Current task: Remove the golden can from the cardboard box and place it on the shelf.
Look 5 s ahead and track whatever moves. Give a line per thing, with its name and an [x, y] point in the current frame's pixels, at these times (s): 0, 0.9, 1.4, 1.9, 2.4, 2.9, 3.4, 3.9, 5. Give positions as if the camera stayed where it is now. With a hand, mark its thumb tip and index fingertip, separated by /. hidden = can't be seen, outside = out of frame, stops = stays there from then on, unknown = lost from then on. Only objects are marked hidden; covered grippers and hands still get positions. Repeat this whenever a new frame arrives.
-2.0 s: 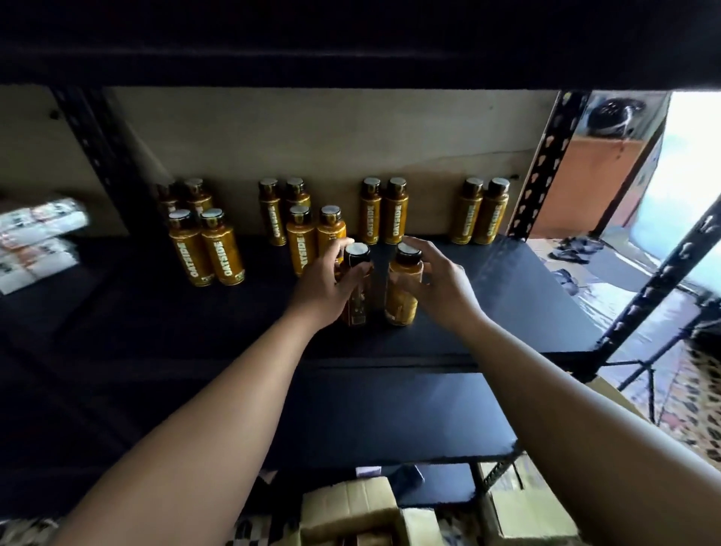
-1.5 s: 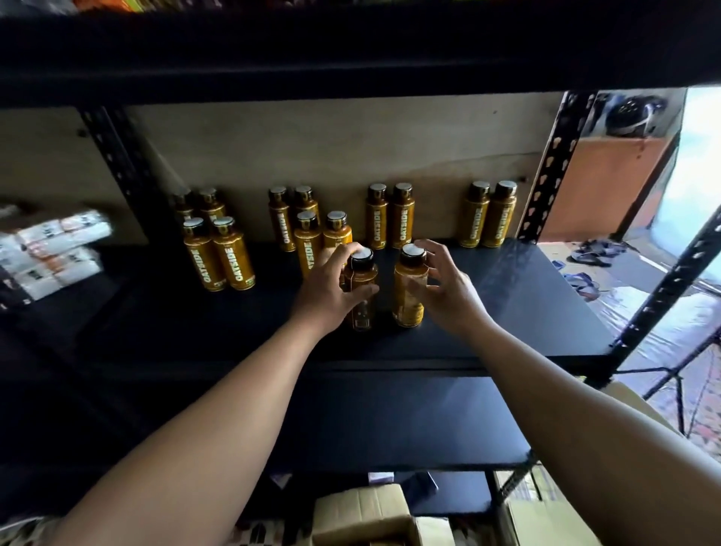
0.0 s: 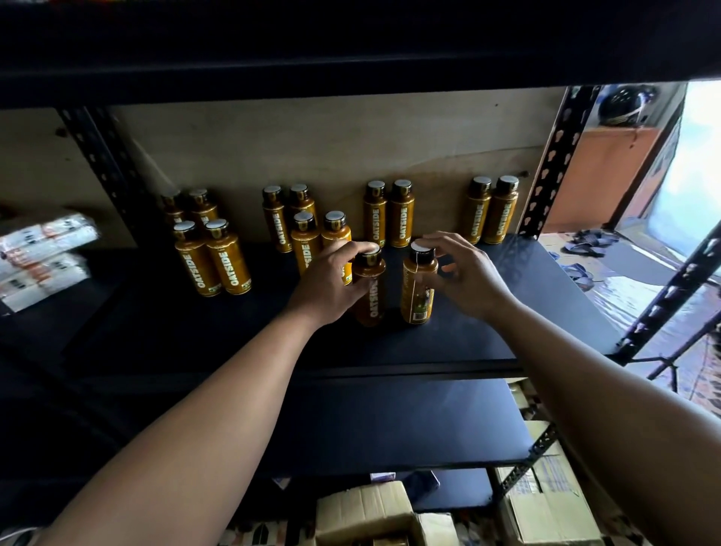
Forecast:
golden Oatside can: [368, 289] [370, 288] [372, 287] [379, 286] [386, 279] [407, 262] [420, 251] stops
golden Oatside can: [418, 285] [416, 284] [417, 283] [411, 284] [419, 279] [437, 262] [449, 250] [450, 249] [448, 243]
left hand: [374, 276]/[375, 244] [375, 272]/[377, 244] [376, 272]/[376, 243] [383, 274]/[381, 242] [391, 276]/[388, 235] [412, 260]/[410, 221] [426, 249]/[425, 212] [426, 245]/[425, 210] [423, 242]/[422, 208]
right hand: [418, 276]/[416, 240] [419, 277]/[418, 246] [419, 270]/[423, 246] [414, 279]/[416, 248] [420, 277]/[422, 245] [439, 259]/[444, 230] [451, 250]/[457, 218] [452, 248]/[457, 218] [450, 243]/[459, 213]

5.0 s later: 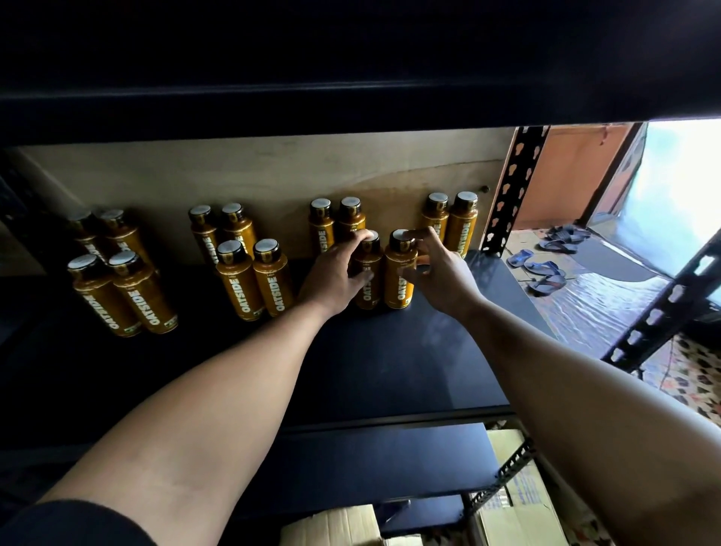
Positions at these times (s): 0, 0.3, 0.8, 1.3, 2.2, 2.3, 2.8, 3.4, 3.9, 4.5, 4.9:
left hand: [371, 270]/[369, 232] [373, 273]/[353, 224] [373, 344]/[362, 340] [366, 425]/[363, 395] outside outside outside outside outside outside outside
right hand: [400, 272]/[409, 239] [396, 282]/[412, 229] [405, 352]/[411, 337] [412, 412]/[417, 386] outside outside outside outside outside outside outside

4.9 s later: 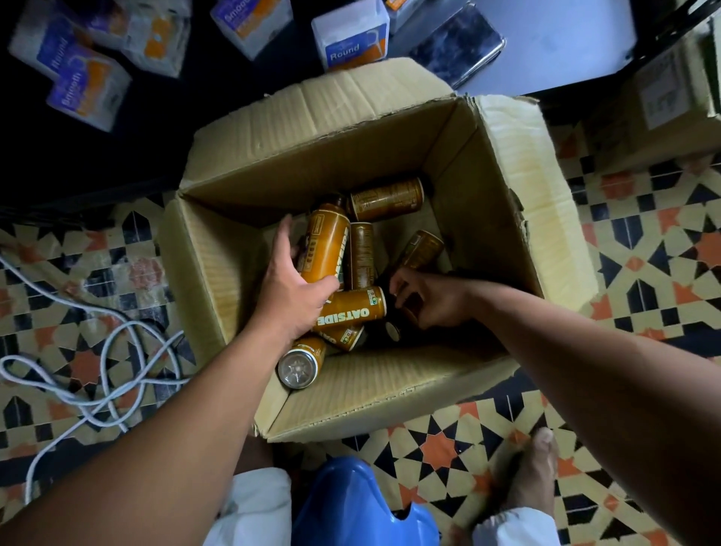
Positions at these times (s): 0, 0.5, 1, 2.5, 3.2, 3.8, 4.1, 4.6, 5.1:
golden Oatside can: [323, 245] [336, 246] [340, 247] hidden hidden hidden hidden hidden hidden
golden Oatside can: [402, 323] [407, 322] [403, 293] hidden hidden hidden hidden hidden hidden
left hand: [336, 276]/[285, 213] [340, 281]/[289, 215] [345, 287]/[326, 243] unknown
right hand: [423, 327]/[391, 296] [419, 337]/[385, 298] [392, 304]/[385, 261] unknown

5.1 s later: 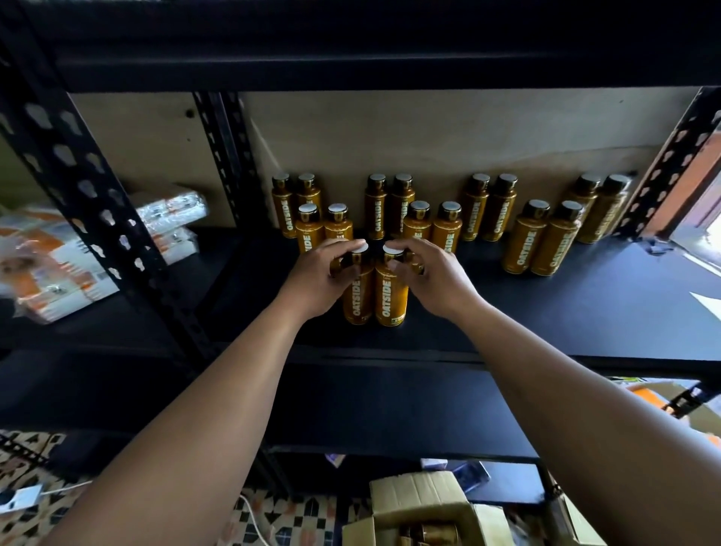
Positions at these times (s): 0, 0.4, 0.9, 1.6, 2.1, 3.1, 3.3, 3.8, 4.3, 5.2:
golden Oatside can: [358, 286] [358, 284] [354, 281] [340, 277] [340, 278] [338, 279] [338, 281] [339, 281] [335, 288] [335, 291]
golden Oatside can: [392, 286] [390, 285] [387, 282] [372, 276] [372, 277] [371, 280] [371, 281] [371, 281] [369, 288] [368, 291]
left hand: [357, 266]/[362, 238] [356, 264]/[361, 236] [353, 261]/[358, 234] [340, 256]/[343, 230] [339, 257]/[343, 231] [339, 257]/[343, 233] [338, 258]/[343, 234] [338, 260]/[344, 234] [335, 266]/[340, 238] [335, 269]/[339, 240]
right hand: [392, 262]/[388, 240] [392, 261]/[387, 241] [388, 259]/[384, 239] [372, 255]/[369, 236] [373, 254]/[369, 237] [371, 257]/[368, 239] [371, 258]/[367, 240] [370, 257]/[367, 239] [369, 263]/[365, 245] [369, 265]/[364, 246]

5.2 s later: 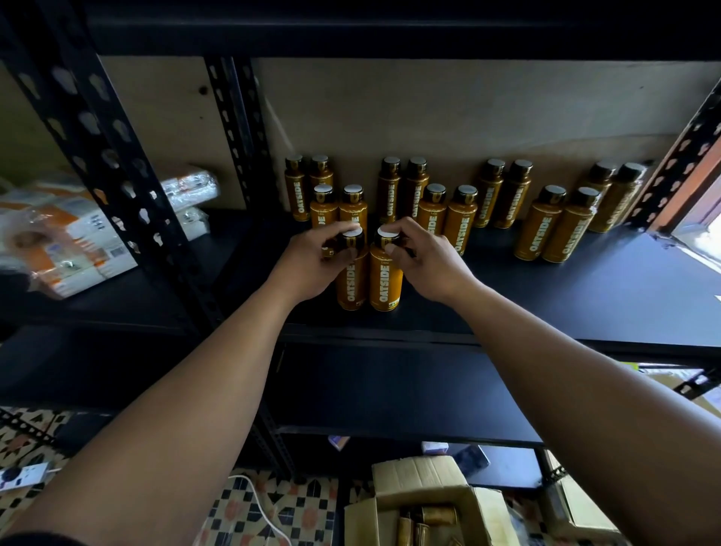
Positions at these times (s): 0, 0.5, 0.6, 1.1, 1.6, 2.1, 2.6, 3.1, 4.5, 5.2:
golden Oatside can: hidden outside outside outside outside outside outside [437, 511] [502, 282] [507, 270]
golden Oatside can: hidden outside outside outside outside outside outside [468, 537] [541, 282] [533, 272]
left hand: [354, 249]/[357, 220] [334, 283]/[321, 264] [342, 324]/[339, 327] outside outside outside outside/[409, 544] [440, 525]/[427, 495] [509, 273]/[497, 233] [510, 263]/[495, 221]
right hand: [388, 245]/[383, 226] [419, 278]/[426, 257] [440, 314]/[439, 311] outside outside outside outside [462, 545]/[472, 514] [533, 278]/[548, 240] [524, 269]/[533, 232]

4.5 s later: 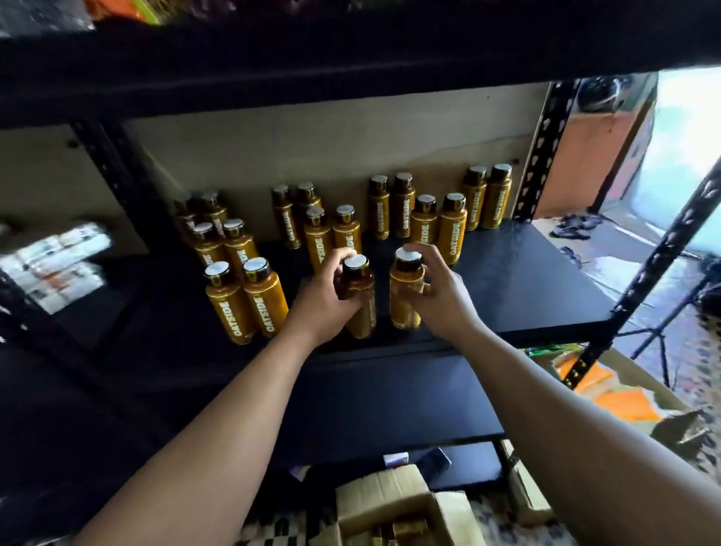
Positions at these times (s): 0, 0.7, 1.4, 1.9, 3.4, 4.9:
golden Oatside can: [359, 298] [370, 285] [365, 286] [357, 286] [481, 259] [525, 222]
golden Oatside can: [406, 290] [400, 282] [397, 283] [389, 283] [510, 261] [545, 225]
left hand: [371, 288]/[357, 251] [377, 277]/[360, 239] [371, 257]/[357, 241] [360, 260]/[354, 240] [492, 244]/[479, 223] [533, 207]/[524, 190]
right hand: [397, 288]/[403, 251] [391, 280]/[394, 244] [388, 262]/[391, 244] [388, 260]/[383, 241] [510, 241]/[505, 225] [554, 207]/[551, 194]

